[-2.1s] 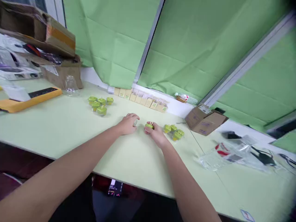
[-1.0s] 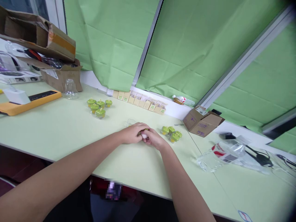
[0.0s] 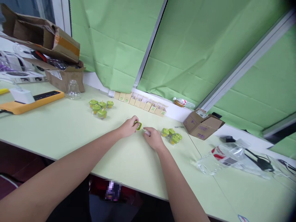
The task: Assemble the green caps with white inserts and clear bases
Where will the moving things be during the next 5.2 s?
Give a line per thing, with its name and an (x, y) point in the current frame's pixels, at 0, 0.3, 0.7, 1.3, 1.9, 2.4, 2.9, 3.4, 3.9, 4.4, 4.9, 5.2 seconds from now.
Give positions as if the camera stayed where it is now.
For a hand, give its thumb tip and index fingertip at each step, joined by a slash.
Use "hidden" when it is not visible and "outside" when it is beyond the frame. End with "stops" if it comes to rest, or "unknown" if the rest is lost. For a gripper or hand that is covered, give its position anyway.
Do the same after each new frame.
left hand: (139, 124)/(139, 124) (139, 125)/(140, 127) (141, 128)/(143, 129) (144, 121)/(145, 127) (145, 117)/(147, 127) (143, 116)/(143, 125) (138, 114)/(140, 122) (139, 115)/(140, 123) (140, 117)/(140, 125) (140, 119)/(139, 126) (142, 121)/(140, 129) (143, 122)/(141, 130)
right hand: (145, 134)/(142, 129) (142, 129)/(139, 129) (140, 130)/(138, 128) (143, 128)/(141, 127) stops

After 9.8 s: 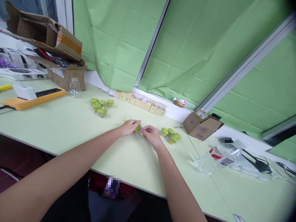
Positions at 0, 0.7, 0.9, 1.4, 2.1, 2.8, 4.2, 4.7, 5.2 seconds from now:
green cap: (138, 128) (138, 129) (138, 129) (138, 128) (140, 125) (145, 122) stops
left hand: (143, 121)/(140, 128) (142, 121)/(140, 128) (142, 121)/(140, 128) (142, 120)/(139, 127) (144, 118)/(138, 123) (148, 122)/(142, 123) (148, 124)/(145, 124) (147, 121)/(145, 123) (143, 121)/(142, 123)
right hand: (141, 130)/(143, 131) (141, 132)/(142, 130) (141, 133)/(142, 130) (141, 131)/(142, 129) (142, 125)/(141, 125) (145, 123)/(145, 124) (147, 125)/(144, 126) (147, 124)/(145, 123) (146, 122)/(147, 121)

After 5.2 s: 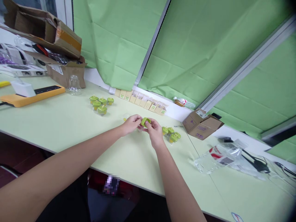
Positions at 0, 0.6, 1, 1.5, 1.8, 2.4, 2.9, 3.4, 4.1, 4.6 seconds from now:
right hand: (146, 121)/(147, 119) (146, 122)/(146, 120) (145, 123)/(146, 119) (145, 122)/(145, 120) (145, 122)/(145, 121) (145, 123)/(146, 121) (145, 122)/(145, 120) (143, 130)/(143, 123) stops

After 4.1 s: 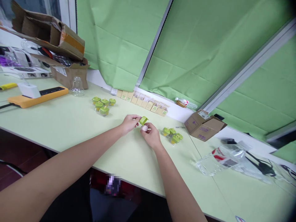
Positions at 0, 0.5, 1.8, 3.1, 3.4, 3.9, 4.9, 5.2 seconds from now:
white insert: (145, 128) (147, 127) (148, 123) (146, 122) (146, 122) (146, 121) stops
right hand: (142, 131)/(143, 126) (143, 129)/(144, 124) (146, 124)/(149, 121) (145, 124)/(148, 120) (145, 124)/(147, 119) (143, 126)/(147, 119) (145, 125)/(148, 117) (144, 124)/(149, 116)

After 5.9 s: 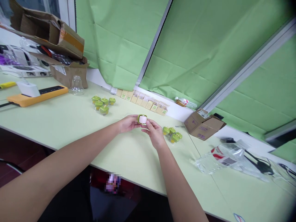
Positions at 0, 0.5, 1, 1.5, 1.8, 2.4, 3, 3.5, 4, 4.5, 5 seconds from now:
green cap: (142, 119) (142, 122) (143, 123) (145, 126) (147, 124) (141, 126) (140, 127) (140, 128) (141, 127) (143, 129) (155, 131)
clear plastic base: hidden hidden hidden (130, 119) (132, 119) (139, 129) (139, 130) (140, 131) (141, 132) (143, 132) (154, 134)
left hand: (143, 118)/(145, 117) (143, 120)/(146, 120) (144, 119)/(143, 121) (132, 108)/(133, 109) (134, 124)/(136, 116) (145, 136)/(142, 128) (141, 136)/(141, 130) (143, 135)/(142, 129) (144, 131)/(144, 127) (144, 119)/(141, 124) (143, 121)/(140, 125)
right hand: (147, 122)/(145, 120) (145, 123)/(145, 121) (147, 122)/(146, 121) (146, 124)/(147, 124) (149, 122)/(150, 123) (144, 124)/(144, 125) (144, 125)/(143, 127) (143, 126)/(142, 128) (143, 126)/(142, 127) (147, 125)/(145, 126) (158, 128)/(157, 130)

